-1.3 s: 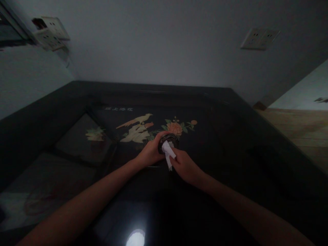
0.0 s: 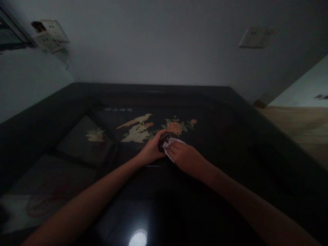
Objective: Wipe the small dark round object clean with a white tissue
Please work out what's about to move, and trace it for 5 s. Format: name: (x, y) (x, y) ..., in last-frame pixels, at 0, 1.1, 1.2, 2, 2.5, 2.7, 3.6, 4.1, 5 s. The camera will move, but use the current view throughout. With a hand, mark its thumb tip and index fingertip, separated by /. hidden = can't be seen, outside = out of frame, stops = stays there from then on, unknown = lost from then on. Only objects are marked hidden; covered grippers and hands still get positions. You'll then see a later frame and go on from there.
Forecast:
right hand: (170, 154)/(164, 150) (169, 155)/(165, 153) (171, 154)/(165, 154) (170, 155)/(166, 153) (170, 156)/(162, 155) (170, 155)/(163, 153) (168, 157)/(161, 144) (170, 152)/(168, 143) (166, 158)/(161, 145)

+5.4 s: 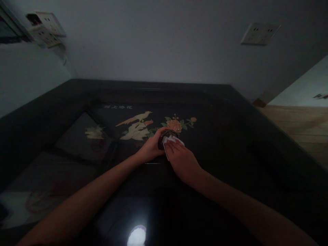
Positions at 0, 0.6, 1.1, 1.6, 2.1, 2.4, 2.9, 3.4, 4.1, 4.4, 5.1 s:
white tissue: (171, 143) (171, 142) (169, 143) (170, 141) (168, 142) (168, 142) (168, 143) (169, 145) (167, 147) (166, 146) (169, 143)

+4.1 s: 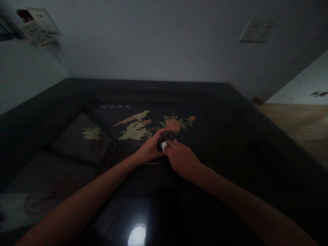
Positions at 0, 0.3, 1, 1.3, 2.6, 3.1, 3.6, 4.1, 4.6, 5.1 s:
right hand: (168, 151)/(163, 150) (168, 149)/(162, 141) (169, 147)/(166, 148) (170, 150)/(165, 152) (168, 148)/(166, 150) (168, 148)/(164, 142) (169, 147)/(166, 150) (169, 149)/(163, 149) (170, 148)/(163, 148) (169, 146)/(164, 146)

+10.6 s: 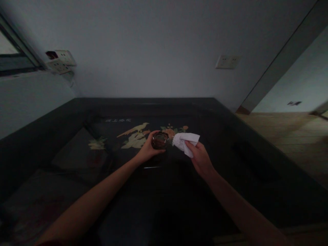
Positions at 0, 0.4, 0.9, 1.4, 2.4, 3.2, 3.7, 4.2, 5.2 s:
small dark glass ashtray: (160, 141) (157, 146) (161, 163) (162, 160) (163, 161) (165, 160) (169, 154) (167, 156) (164, 159)
white tissue: (185, 143) (177, 148) (176, 153) (175, 151) (161, 144) (161, 142) (153, 153) (152, 153) (156, 162)
left hand: (166, 151)/(160, 132) (158, 149)/(161, 140) (155, 169)/(168, 157) (164, 170)/(164, 152) (167, 174)/(163, 150) (161, 174)/(164, 148) (154, 151)/(146, 140) (155, 152)/(153, 150) (156, 153)/(164, 154)
right hand: (184, 140)/(181, 137) (176, 150)/(176, 140) (175, 158)/(170, 145) (176, 151)/(174, 148) (167, 179)/(164, 148) (167, 177)/(166, 148) (171, 161)/(170, 146) (169, 160)/(169, 150) (169, 168)/(157, 160)

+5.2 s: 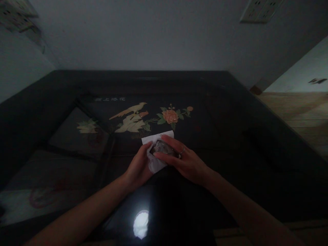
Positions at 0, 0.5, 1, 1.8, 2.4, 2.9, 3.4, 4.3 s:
small dark glass ashtray: (165, 149) (163, 145) (164, 151) (166, 153) (169, 156) (164, 154) (174, 152) (174, 142)
white tissue: (155, 152) (156, 154) (154, 143) (154, 149) (159, 152) (154, 148) (161, 154) (150, 147)
left hand: (154, 141)/(165, 142) (155, 137)/(164, 140) (164, 155)/(161, 136) (154, 143)/(161, 134) (157, 153)/(166, 139) (149, 143)/(160, 134) (159, 153)/(161, 133) (144, 136)/(150, 137)
right hand: (171, 159)/(156, 155) (179, 150)/(167, 132) (164, 165)/(166, 141) (164, 162)/(167, 144) (160, 168)/(164, 144) (163, 168)/(165, 143) (169, 157)/(171, 140) (178, 146)/(173, 138)

